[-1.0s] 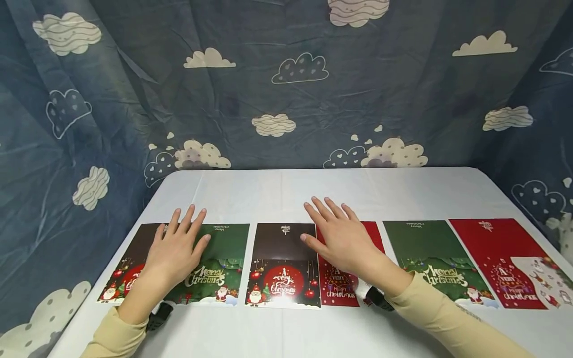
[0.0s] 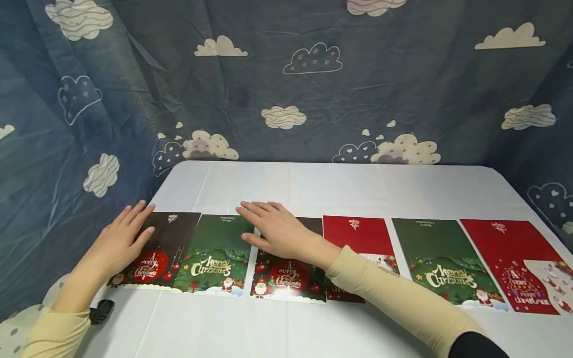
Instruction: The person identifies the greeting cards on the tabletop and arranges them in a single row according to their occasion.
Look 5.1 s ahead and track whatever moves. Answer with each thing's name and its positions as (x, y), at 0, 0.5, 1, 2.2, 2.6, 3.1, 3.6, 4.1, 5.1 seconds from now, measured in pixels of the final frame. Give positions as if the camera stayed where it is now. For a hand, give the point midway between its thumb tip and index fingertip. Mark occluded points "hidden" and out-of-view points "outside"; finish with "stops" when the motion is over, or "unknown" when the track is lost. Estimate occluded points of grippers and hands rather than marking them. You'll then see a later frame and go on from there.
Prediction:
dark brown Christmas card: (158, 249) (158, 249) (158, 249) (159, 241) (157, 239) (158, 237) (162, 224) (175, 213) (188, 189)
left hand: (164, 217) (143, 215) (141, 221) (131, 217) (126, 218) (125, 217) (127, 205) (141, 192) (151, 172)
right hand: (248, 222) (209, 225) (194, 238) (198, 236) (198, 230) (200, 225) (204, 214) (215, 201) (229, 180)

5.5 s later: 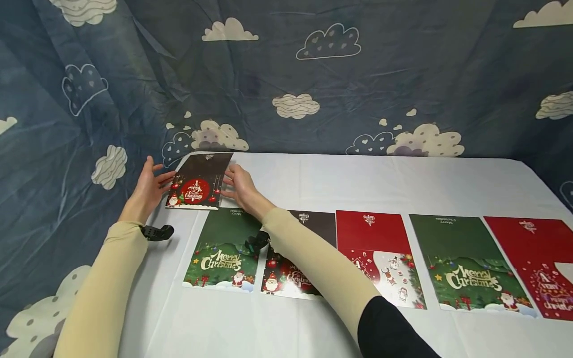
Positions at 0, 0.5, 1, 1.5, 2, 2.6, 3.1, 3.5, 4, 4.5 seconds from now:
left hand: (166, 161) (169, 162) (171, 162) (173, 163) (171, 162) (205, 163) (239, 192) (259, 213) (276, 233) (277, 234)
right hand: (241, 167) (243, 170) (240, 172) (237, 172) (239, 168) (254, 166) (283, 183) (322, 198) (351, 233) (349, 239)

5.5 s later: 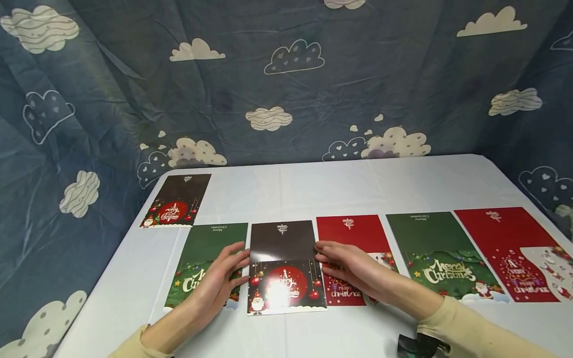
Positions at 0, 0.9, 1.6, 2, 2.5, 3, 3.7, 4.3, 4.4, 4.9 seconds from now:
dark brown Christmas card: (285, 264) (285, 264) (286, 264) (285, 266) (285, 265) (285, 263) (284, 262) (270, 236) (265, 232) (246, 209)
left hand: (254, 245) (257, 249) (253, 246) (256, 247) (254, 249) (260, 249) (259, 251) (245, 227) (241, 221) (220, 198)
right hand: (329, 244) (328, 245) (327, 246) (327, 247) (327, 247) (327, 247) (329, 243) (313, 219) (307, 213) (284, 192)

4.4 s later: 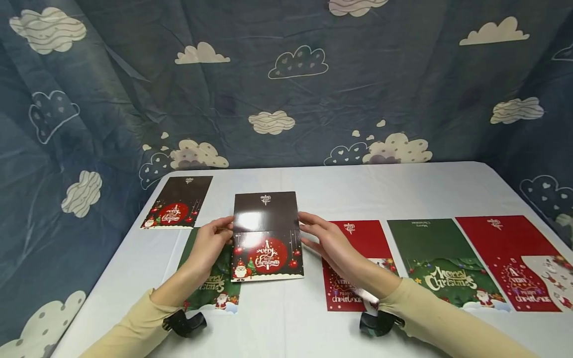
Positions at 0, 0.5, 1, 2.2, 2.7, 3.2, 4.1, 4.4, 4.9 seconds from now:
dark brown Christmas card: (267, 235) (248, 212) (233, 198) stops
left hand: (242, 224) (222, 201) (204, 184) (213, 185) (199, 188) (191, 208) (180, 240) (180, 246) (186, 251)
right hand: (309, 217) (286, 195) (272, 181) (264, 187) (271, 188) (269, 213) (256, 254) (255, 256) (265, 250)

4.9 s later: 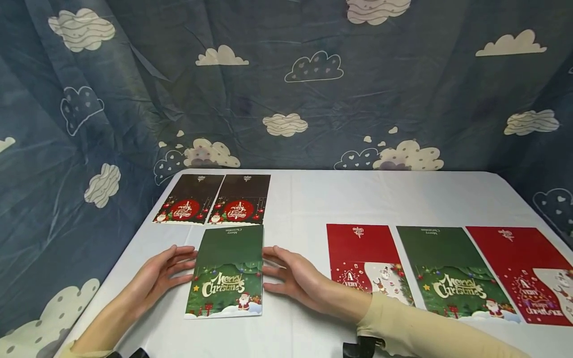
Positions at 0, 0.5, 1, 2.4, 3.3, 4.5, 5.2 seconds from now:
green Christmas card: (227, 268) (243, 259) (264, 239) (298, 196) stops
left hand: (198, 246) (207, 236) (231, 217) (271, 175) (274, 177) (321, 197) (393, 242)
right hand: (276, 249) (294, 240) (315, 221) (338, 181) (334, 186) (383, 197) (462, 227)

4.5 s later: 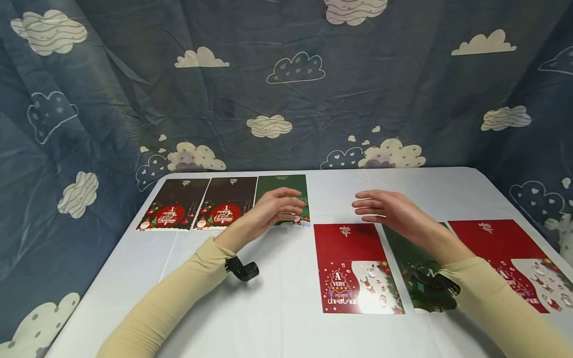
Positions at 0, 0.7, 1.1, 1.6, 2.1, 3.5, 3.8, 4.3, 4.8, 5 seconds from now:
green Christmas card: (432, 265) (432, 265) (432, 265) (437, 264) (435, 263) (385, 210) (364, 199) (342, 193) stops
left hand: (307, 197) (378, 240) (403, 253) (406, 247) (401, 249) (358, 204) (340, 195) (320, 189) stops
right hand: (368, 196) (444, 222) (473, 247) (478, 248) (477, 242) (422, 200) (400, 188) (374, 181) (370, 185) (370, 186)

